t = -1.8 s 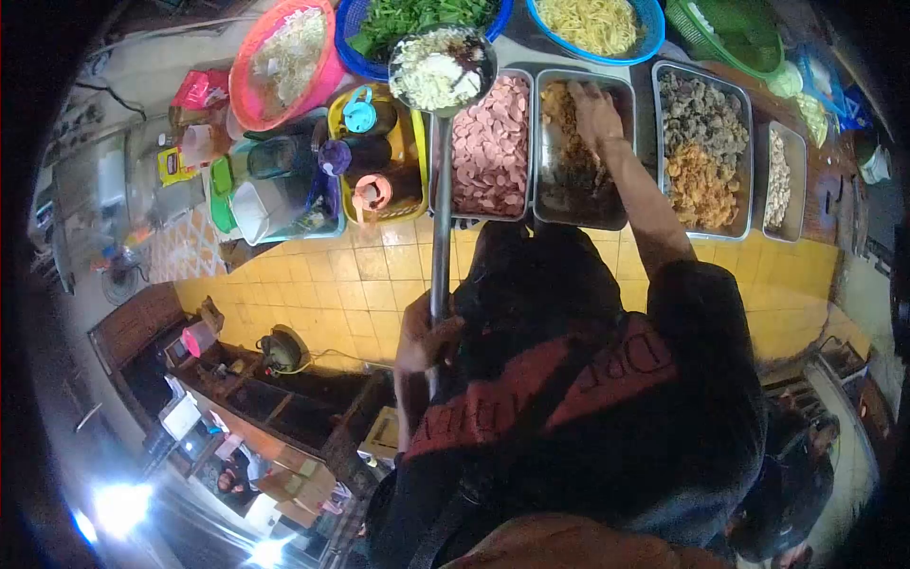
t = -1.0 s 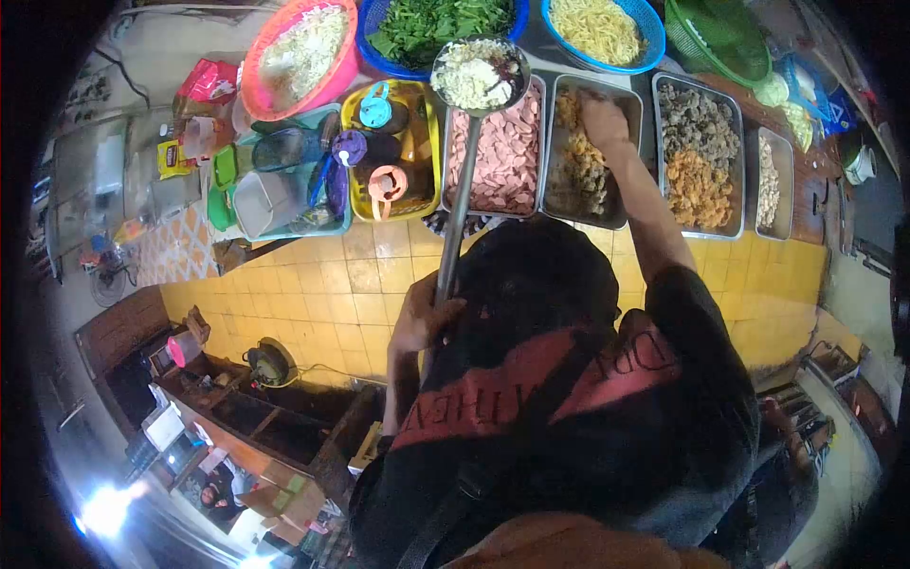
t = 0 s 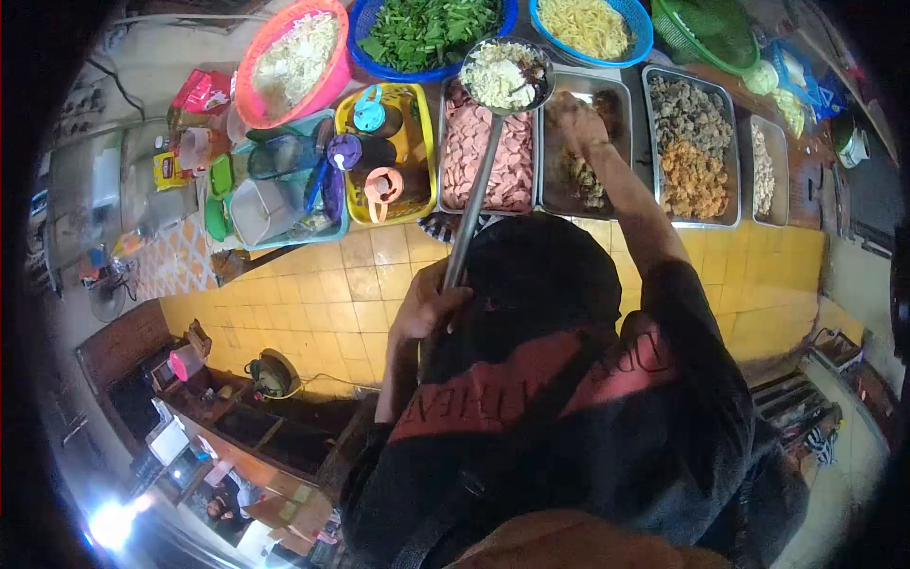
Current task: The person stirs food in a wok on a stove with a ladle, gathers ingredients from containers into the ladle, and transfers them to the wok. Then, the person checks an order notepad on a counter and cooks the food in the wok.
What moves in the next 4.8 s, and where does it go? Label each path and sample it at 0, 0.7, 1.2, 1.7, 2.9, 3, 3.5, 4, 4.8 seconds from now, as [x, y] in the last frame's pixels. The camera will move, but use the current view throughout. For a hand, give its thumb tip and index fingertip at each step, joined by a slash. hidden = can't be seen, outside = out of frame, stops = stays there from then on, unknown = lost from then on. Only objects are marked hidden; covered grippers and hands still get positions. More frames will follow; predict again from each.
long-handled metal ladle: [483, 172] [485, 176] [503, 178] [489, 177] [487, 175] [485, 173] [488, 174] [484, 173] [492, 172]
right hand: [566, 111]/[566, 101] [591, 105]/[584, 105] [613, 72]/[600, 66] [608, 106]/[609, 106] [581, 96]/[582, 86] [579, 87]/[581, 78] [585, 111]/[582, 98] [606, 106]/[601, 98] [597, 113]/[594, 104]

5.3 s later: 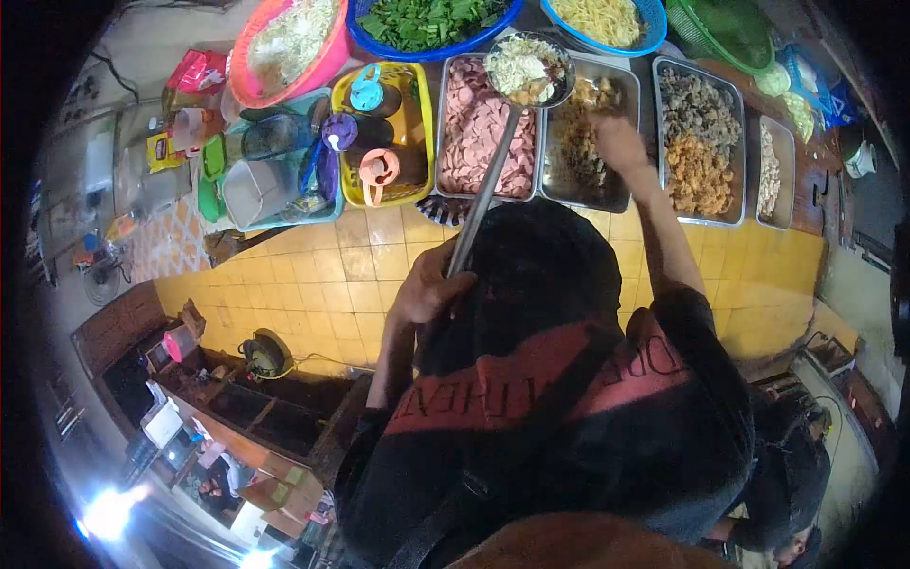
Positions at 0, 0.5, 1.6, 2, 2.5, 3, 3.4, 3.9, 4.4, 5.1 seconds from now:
long-handled metal ladle: [496, 162] [497, 166] [494, 167] [491, 167] [491, 170] [493, 171] [471, 168] stops
right hand: [598, 126]/[594, 110] [584, 135]/[577, 123] [568, 139]/[569, 126] [585, 110]/[585, 104] [604, 116]/[608, 112] [592, 83]/[589, 75] [586, 99]/[578, 81] [588, 101]/[583, 87] [575, 97]/[576, 80] [588, 87]/[589, 72]

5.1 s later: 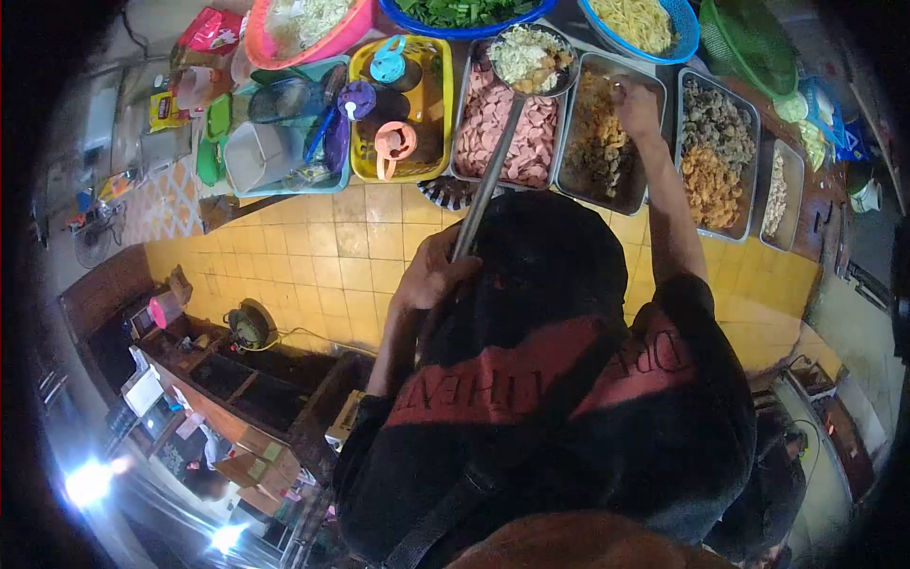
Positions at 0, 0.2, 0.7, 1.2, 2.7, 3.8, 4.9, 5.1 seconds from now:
long-handled metal ladle: [499, 149] [501, 150] [508, 152] [518, 144] [516, 139] [526, 156] [512, 151] [517, 152]
right hand: [615, 87]/[617, 73] [607, 85]/[605, 73] [598, 78]/[599, 64] [612, 130]/[615, 109] [613, 145]/[616, 136] [610, 117]/[609, 87] [627, 126]/[630, 107] [615, 134]/[610, 107]

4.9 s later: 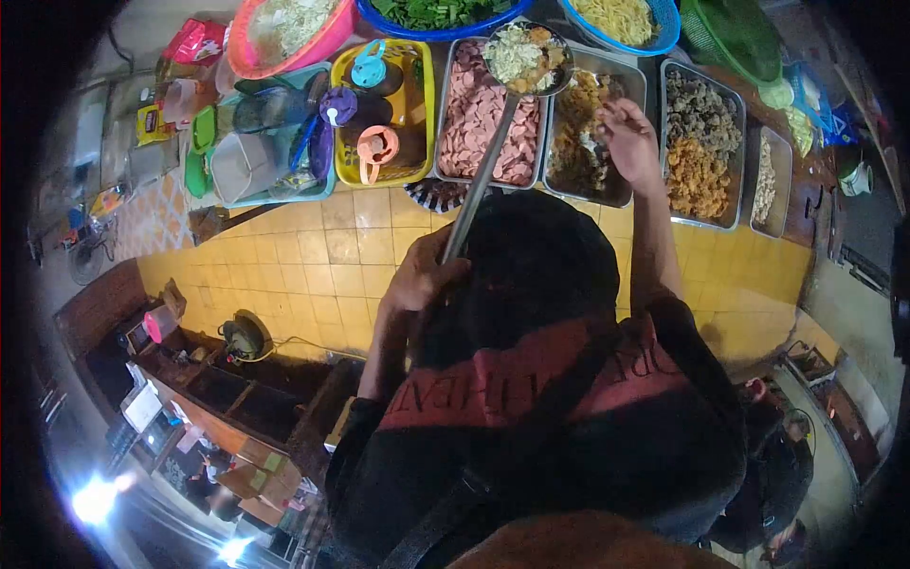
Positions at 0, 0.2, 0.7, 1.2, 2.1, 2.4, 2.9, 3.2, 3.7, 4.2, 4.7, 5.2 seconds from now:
right hand: [610, 119]/[612, 100] [599, 128]/[592, 101] [619, 94]/[624, 81] [598, 133]/[594, 121] [594, 123]/[591, 113] [598, 111]/[599, 103] [597, 105]/[603, 99] [597, 158]/[599, 135] [581, 167]/[586, 140] [605, 111]/[610, 108] [593, 72]/[594, 68] [591, 160]/[589, 142]

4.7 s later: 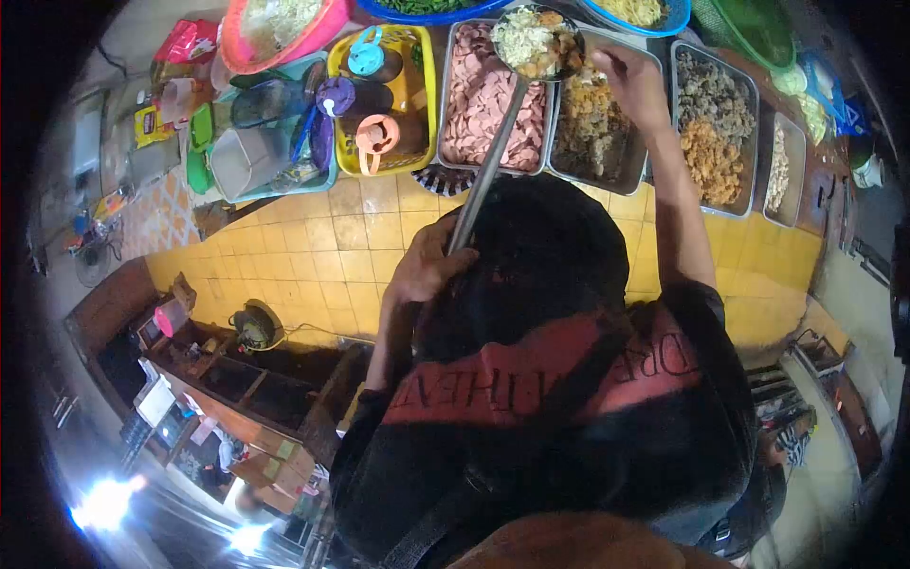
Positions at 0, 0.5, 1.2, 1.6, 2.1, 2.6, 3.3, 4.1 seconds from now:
left hand: [473, 256]/[477, 223] [471, 250]/[473, 233] [472, 249]/[476, 221] [471, 252]/[473, 230] [472, 258]/[475, 234] [471, 262]/[476, 235] [473, 262]/[473, 243] [473, 262]/[468, 249]
right hand: [600, 53]/[602, 49] [600, 143]/[598, 125] [629, 155]/[619, 124] [626, 134]/[627, 119] [589, 51]/[582, 34] [556, 51]/[540, 28] [550, 43]/[528, 27] [523, 28]/[523, 18]

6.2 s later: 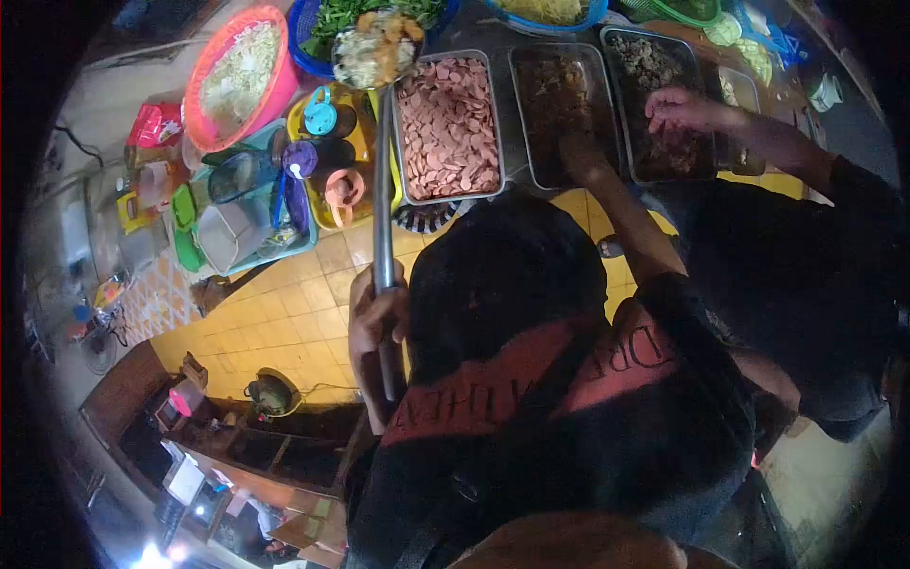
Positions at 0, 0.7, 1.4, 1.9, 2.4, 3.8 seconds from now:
long-handled metal ladle: [382, 178] [275, 195] [272, 187] [291, 183] [318, 182] [269, 168]
left hand: [397, 285]/[398, 272] [308, 292]/[313, 272] [298, 278]/[305, 258] [319, 273]/[325, 256] [356, 284]/[358, 271] [291, 264]/[296, 244]
right hand: [637, 116]/[635, 119] [576, 147]/[577, 141] [565, 138]/[569, 136] [578, 121]/[578, 115] [559, 97]/[564, 81] [555, 212]/[559, 198]

